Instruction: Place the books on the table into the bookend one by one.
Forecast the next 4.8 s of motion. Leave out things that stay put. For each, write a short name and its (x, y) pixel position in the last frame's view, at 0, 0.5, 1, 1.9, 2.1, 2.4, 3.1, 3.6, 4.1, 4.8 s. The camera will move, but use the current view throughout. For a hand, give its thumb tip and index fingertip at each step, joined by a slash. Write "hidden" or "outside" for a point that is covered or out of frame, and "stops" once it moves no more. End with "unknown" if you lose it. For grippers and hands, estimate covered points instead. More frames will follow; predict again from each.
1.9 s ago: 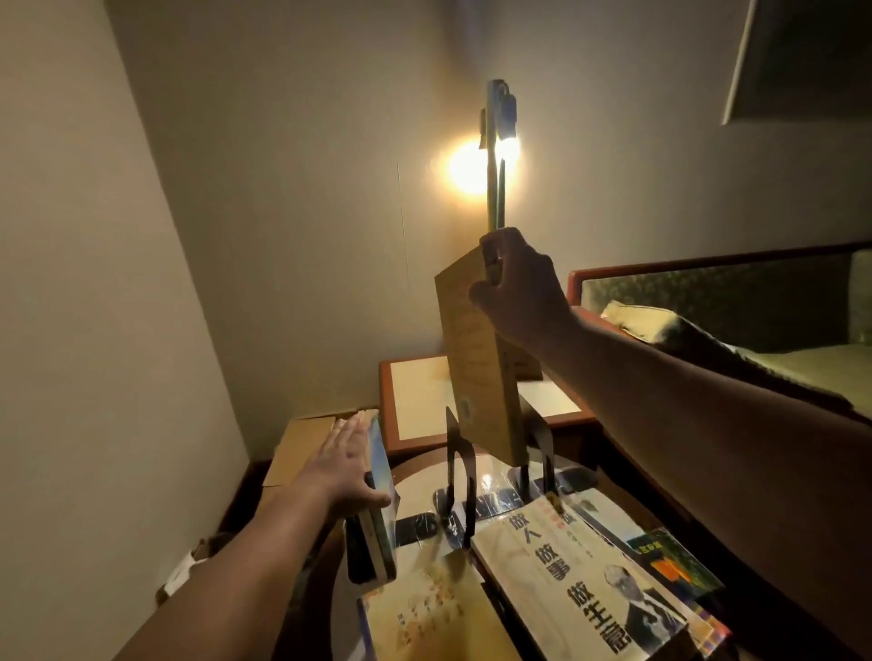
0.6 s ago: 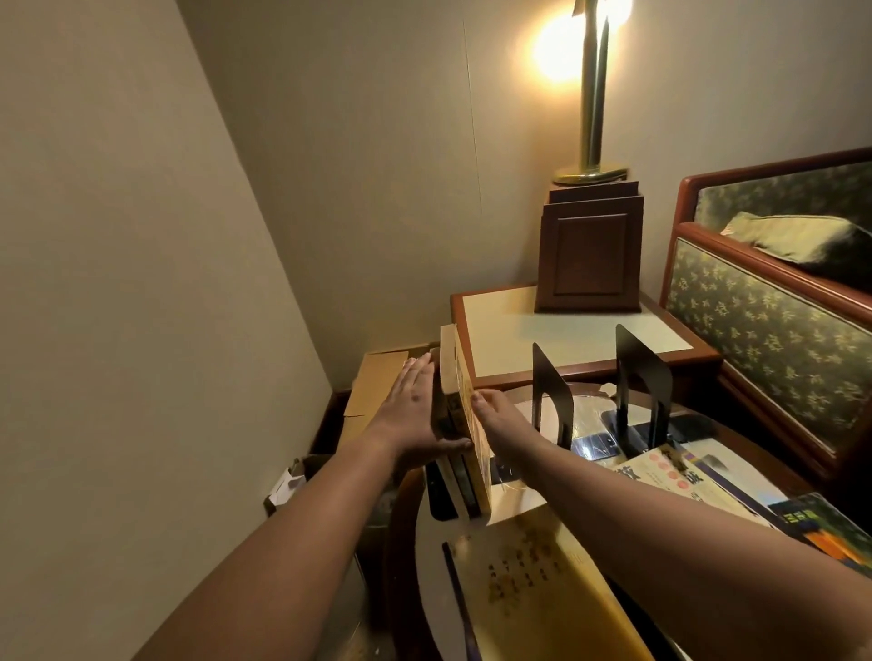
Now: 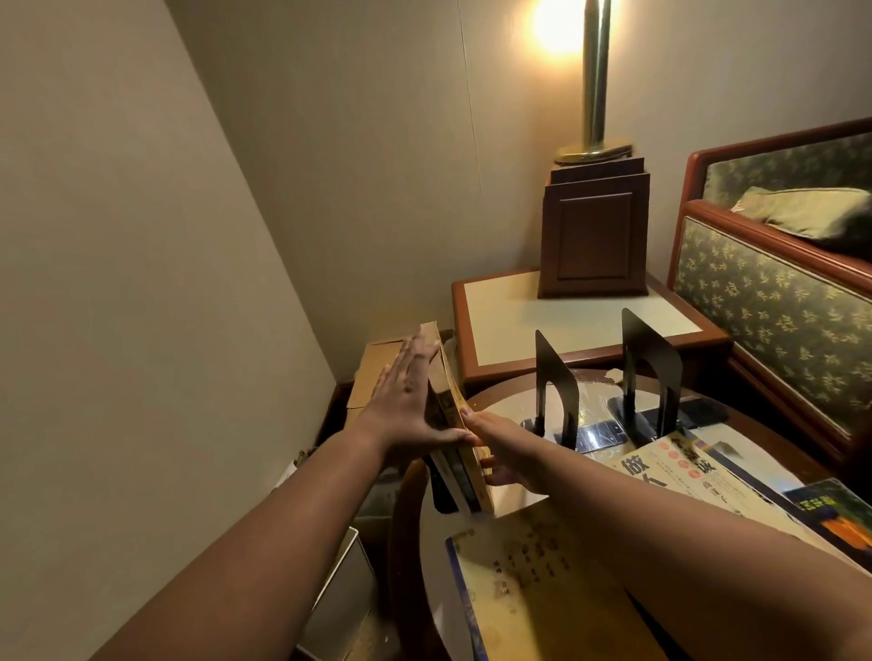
tan-yellow paperback book: (456, 413) (456, 412) (461, 419) (467, 418) (468, 420) (467, 418) (470, 416) (469, 416) (465, 446) (464, 447)
cream book with black Chinese title and portrait: (688, 484) (688, 484) (688, 484) (796, 608) (809, 608) (822, 552) (674, 412) (527, 346) (477, 423) (476, 419)
left hand: (472, 432)/(437, 332) (468, 433)/(439, 333) (466, 433)/(434, 334) (466, 431)/(436, 331) (465, 432)/(436, 332) (467, 433)/(438, 334) (476, 432)/(442, 332) (466, 417)/(459, 336) (461, 423)/(439, 330) (462, 424)/(439, 329)
right hand: (456, 409)/(457, 420) (455, 414)/(459, 423) (544, 451)/(540, 441) (640, 571)/(600, 480) (646, 582)/(603, 498) (663, 590)/(607, 514) (637, 318)/(632, 267) (522, 284)/(532, 238) (470, 385)/(477, 364) (467, 398)/(471, 403)

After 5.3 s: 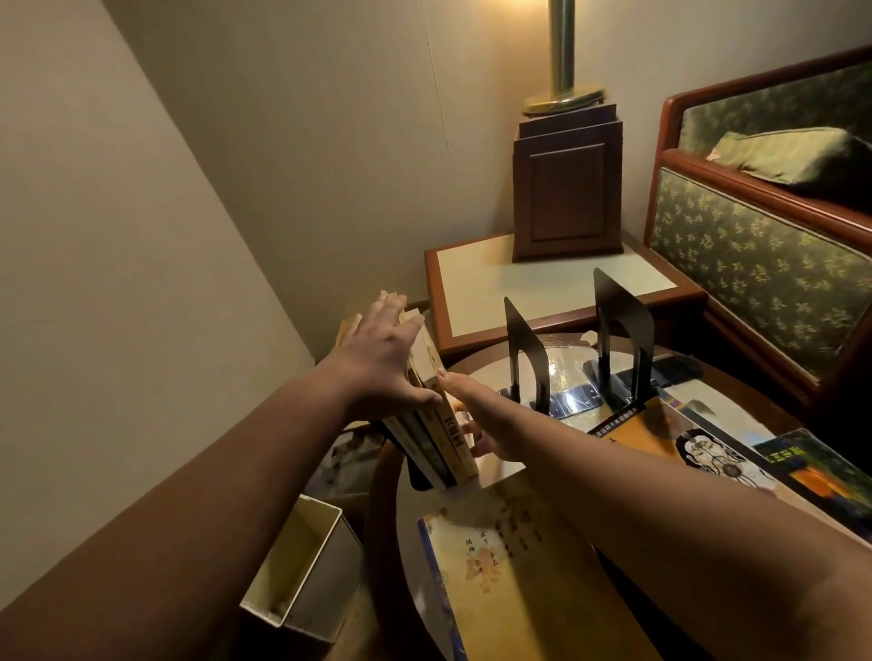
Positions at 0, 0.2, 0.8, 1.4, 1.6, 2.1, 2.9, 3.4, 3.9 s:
cream book with black Chinese title and portrait: (444, 402) (444, 403) (446, 405) (449, 411) (451, 410) (451, 412) (453, 412) (455, 413) (455, 419)
thick orange book with black spine: (688, 457) (688, 457) (688, 457) (714, 547) (728, 541) (761, 515) (728, 460) (528, 267) (467, 244)
left hand: (440, 394)/(421, 306) (447, 393)/(434, 323) (443, 390)/(425, 327) (445, 390)/(429, 328) (446, 393)/(428, 328) (446, 390)/(429, 326) (449, 390)/(431, 327) (453, 387)/(433, 324) (441, 392)/(430, 341)
right hand: (434, 374)/(438, 381) (433, 374)/(437, 381) (448, 396)/(458, 414) (612, 544)/(591, 451) (638, 568)/(598, 462) (612, 528)/(569, 464) (610, 356)/(598, 253) (496, 165)/(537, 48) (437, 132)/(484, 37)

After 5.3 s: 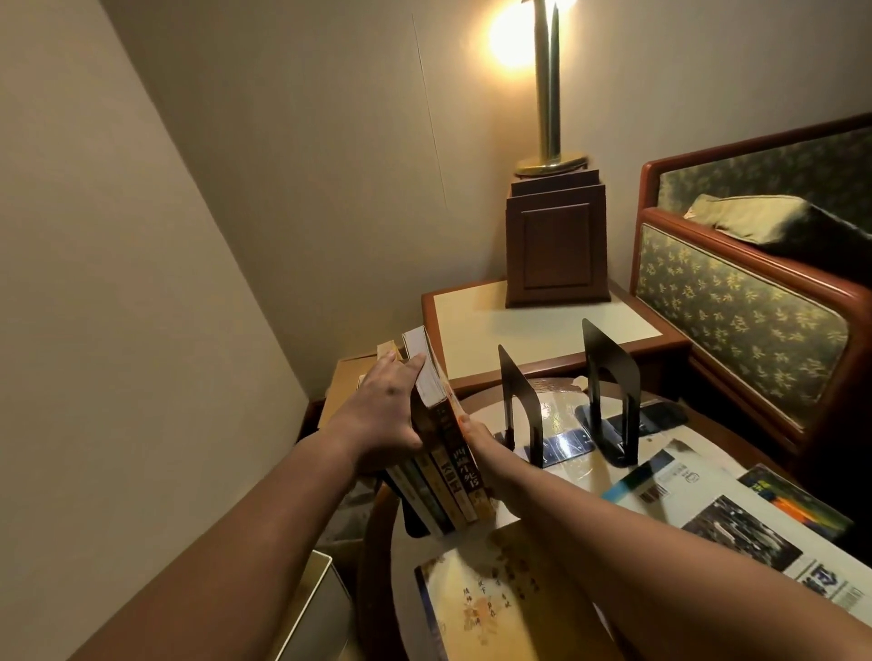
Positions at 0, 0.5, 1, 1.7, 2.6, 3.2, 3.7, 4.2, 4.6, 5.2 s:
thick orange book with black spine: (450, 429) (451, 432) (456, 440) (462, 456) (464, 458) (466, 458) (466, 458) (469, 462) stops
white book with blue band and photo: (729, 532) (729, 532) (729, 532) (756, 573) (759, 533) (765, 538) (666, 477) (672, 490) (596, 308) (466, 360)
left hand: (432, 436)/(422, 347) (459, 433)/(432, 348) (462, 432)/(433, 338) (460, 430)/(441, 351) (465, 427)/(440, 348) (465, 428)/(441, 349) (465, 426)/(443, 348) (470, 427)/(446, 349) (473, 427)/(448, 343) (463, 414)/(441, 342)
right hand: (450, 409)/(451, 417) (455, 420)/(441, 422) (461, 420)/(452, 424) (641, 605)/(639, 514) (638, 579)/(598, 510) (639, 516)/(599, 480) (712, 442)/(747, 390) (718, 452)/(716, 361) (652, 276)/(665, 186) (477, 340)/(469, 292)

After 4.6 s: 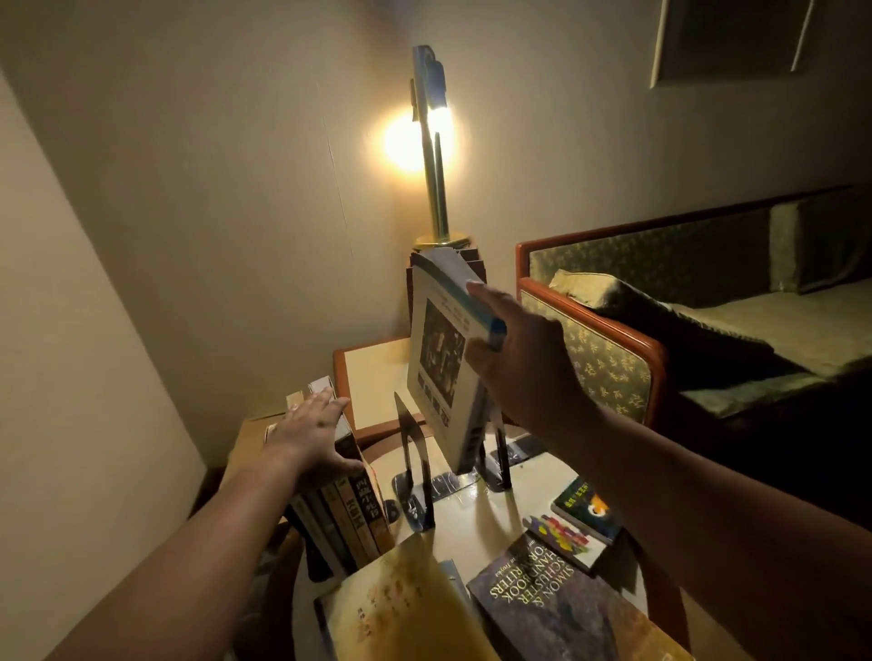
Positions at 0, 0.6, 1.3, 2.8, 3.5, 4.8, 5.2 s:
white book with blue band and photo: (448, 357) (359, 403) (365, 468) (375, 475) (376, 481) stops
small dark green book with orange picture: (594, 506) (594, 506) (594, 506) (594, 506) (604, 491) (542, 539) (540, 528)
left hand: (368, 462)/(348, 391) (359, 450)/(341, 391) (349, 457)/(336, 390) (372, 447)/(351, 386) stops
right hand: (471, 334)/(473, 279) (367, 385)/(360, 347) (366, 436)/(361, 416) (376, 449)/(365, 470) (548, 515)/(545, 495) (561, 564)/(544, 547) (543, 539)/(575, 501)

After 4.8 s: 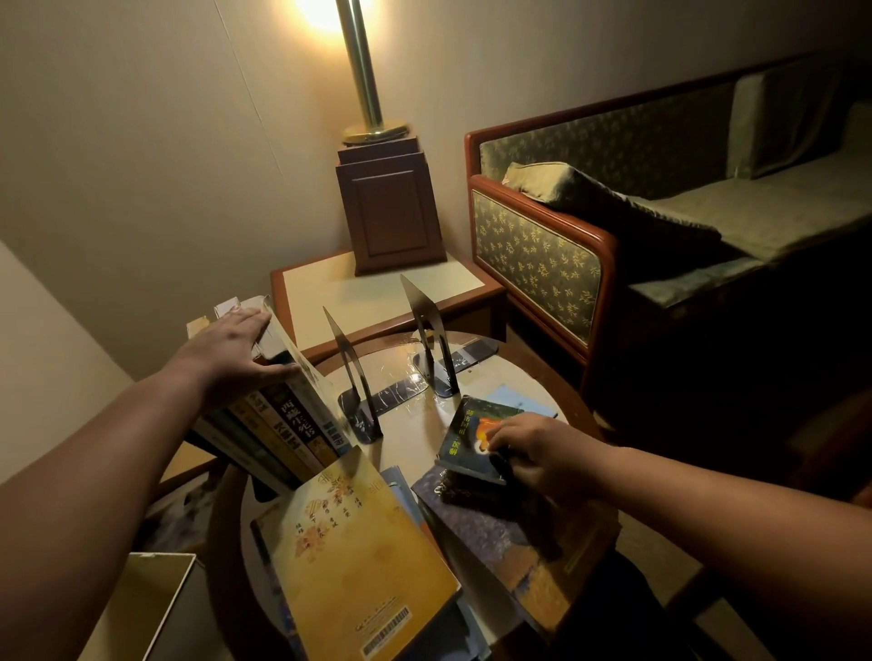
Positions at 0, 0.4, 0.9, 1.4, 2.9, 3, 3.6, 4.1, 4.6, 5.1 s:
small dark green book with orange picture: (484, 439) (485, 429) (454, 440) (336, 350) (329, 406) stops
small light blue book with colorful blocks: (525, 405) (525, 405) (525, 405) (525, 405) (525, 405) (525, 405) (488, 417) (469, 431) (467, 460) (451, 442)
right hand: (503, 460)/(487, 446) (486, 439)/(520, 399) (466, 415)/(467, 383) (347, 321)/(364, 304) (332, 448)/(329, 413) (333, 443)/(332, 419) (465, 449)/(467, 413) (479, 464)/(461, 430) (480, 445)/(507, 395) (472, 397)/(475, 381)

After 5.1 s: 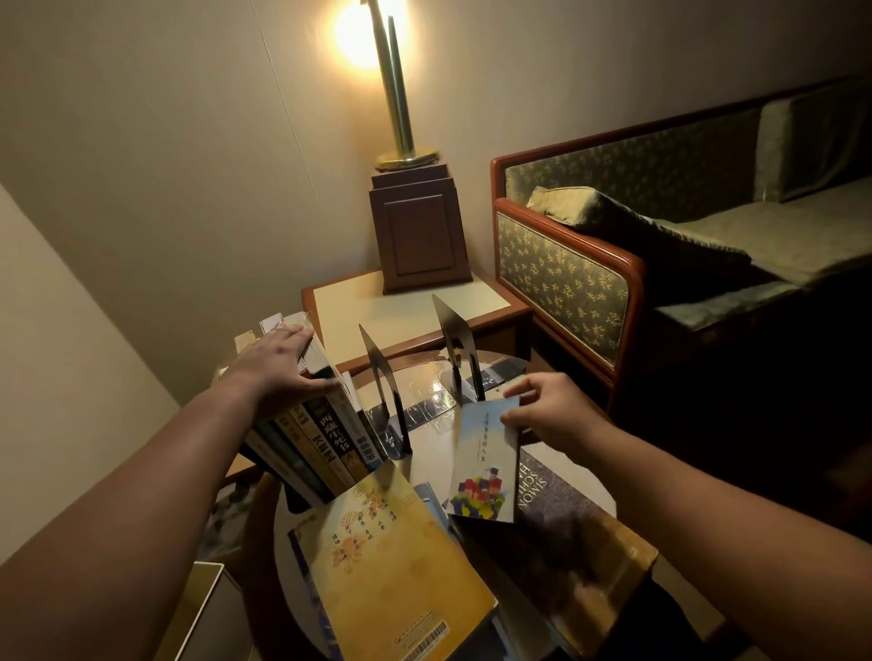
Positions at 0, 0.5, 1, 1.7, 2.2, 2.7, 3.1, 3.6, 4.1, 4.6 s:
small light blue book with colorful blocks: (485, 459) (378, 314) (344, 344) (376, 423) stops
purple Simon & Schuster handbook: (559, 545) (559, 545) (559, 545) (559, 545) (559, 545) (559, 545) (534, 537) (528, 520) (518, 482) (513, 480)
right hand: (505, 415)/(508, 400) (386, 278)/(403, 264) (346, 339)/(352, 325) (373, 453)/(363, 416) (370, 456)/(364, 427) (472, 464)/(458, 447) (525, 536)/(539, 477) (555, 542)/(576, 494) (544, 491)/(591, 462) (554, 460)/(588, 431)

